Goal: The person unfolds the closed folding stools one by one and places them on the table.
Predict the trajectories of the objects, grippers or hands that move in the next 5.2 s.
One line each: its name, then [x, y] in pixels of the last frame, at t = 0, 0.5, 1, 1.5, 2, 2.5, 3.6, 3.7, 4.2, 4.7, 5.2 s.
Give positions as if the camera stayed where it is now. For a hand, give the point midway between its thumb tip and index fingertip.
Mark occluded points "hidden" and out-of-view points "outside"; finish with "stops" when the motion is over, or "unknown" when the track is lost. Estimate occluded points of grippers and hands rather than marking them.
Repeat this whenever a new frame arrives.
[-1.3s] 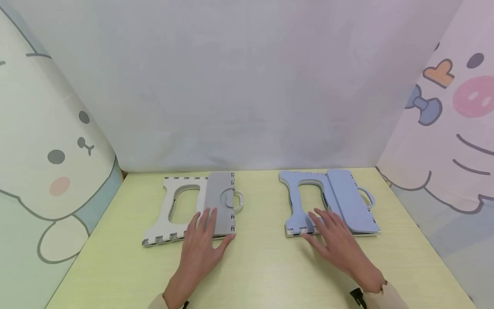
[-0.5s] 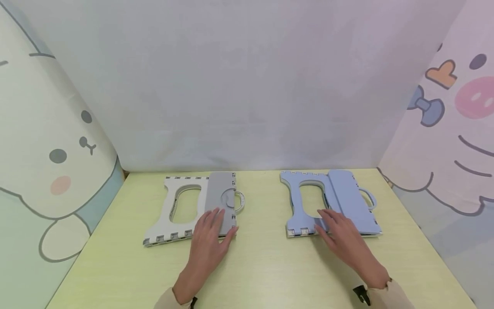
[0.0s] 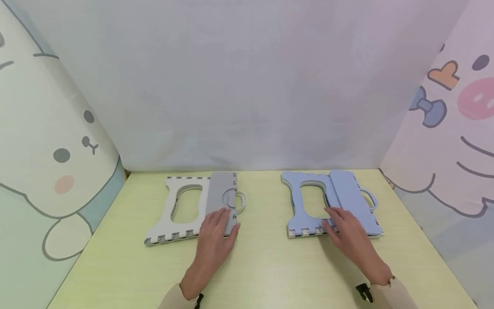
left hand: [233, 221] [239, 219] [247, 219] [258, 219] [265, 218] [272, 218] [288, 218] [290, 219] [298, 220] [306, 224] [313, 226]
right hand: [327, 219] [331, 216] [337, 212] [345, 209] [352, 207] [358, 205] [371, 203] [372, 203] [377, 202] stops

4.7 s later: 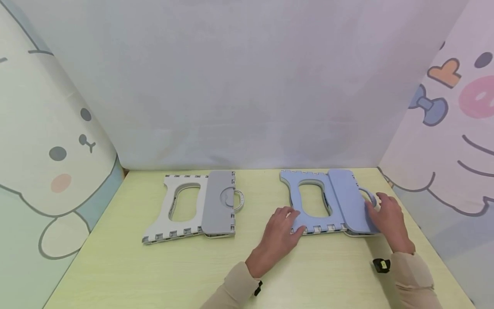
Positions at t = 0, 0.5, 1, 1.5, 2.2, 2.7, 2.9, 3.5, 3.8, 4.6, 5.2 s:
left hand: [304, 223] [311, 225] [315, 227] [318, 228] [323, 231] [325, 231] [324, 231] [321, 228] [319, 226] [322, 225] [323, 224]

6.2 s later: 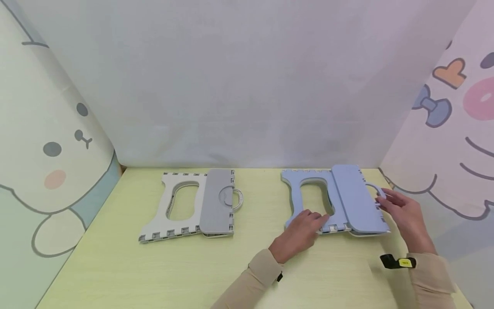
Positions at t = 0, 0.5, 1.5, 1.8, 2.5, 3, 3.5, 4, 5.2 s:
light blue folding stool: [337, 199] [338, 199] [344, 197] [347, 196] [350, 195] [352, 194] [353, 193] [353, 191] [356, 187]
left hand: [325, 228] [327, 228] [331, 228] [332, 229] [334, 229] [336, 229] [336, 228] [338, 227] [343, 226]
right hand: [385, 196] [388, 194] [396, 190] [399, 188] [406, 186] [408, 183] [415, 179] [415, 174] [411, 162]

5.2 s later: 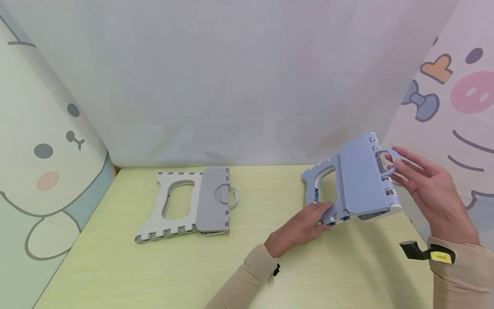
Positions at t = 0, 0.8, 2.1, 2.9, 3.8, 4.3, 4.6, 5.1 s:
right hand: [401, 156] [396, 153] [388, 147] [385, 144] [379, 142] [376, 141] [375, 141] [373, 143]

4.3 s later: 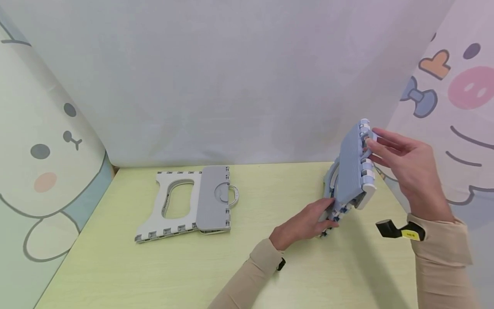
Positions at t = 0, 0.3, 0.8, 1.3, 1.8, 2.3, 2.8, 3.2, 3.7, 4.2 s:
right hand: [376, 138] [375, 138] [373, 140] [371, 148] [376, 156] [374, 165] [373, 174] [370, 183] [368, 194] [363, 199]

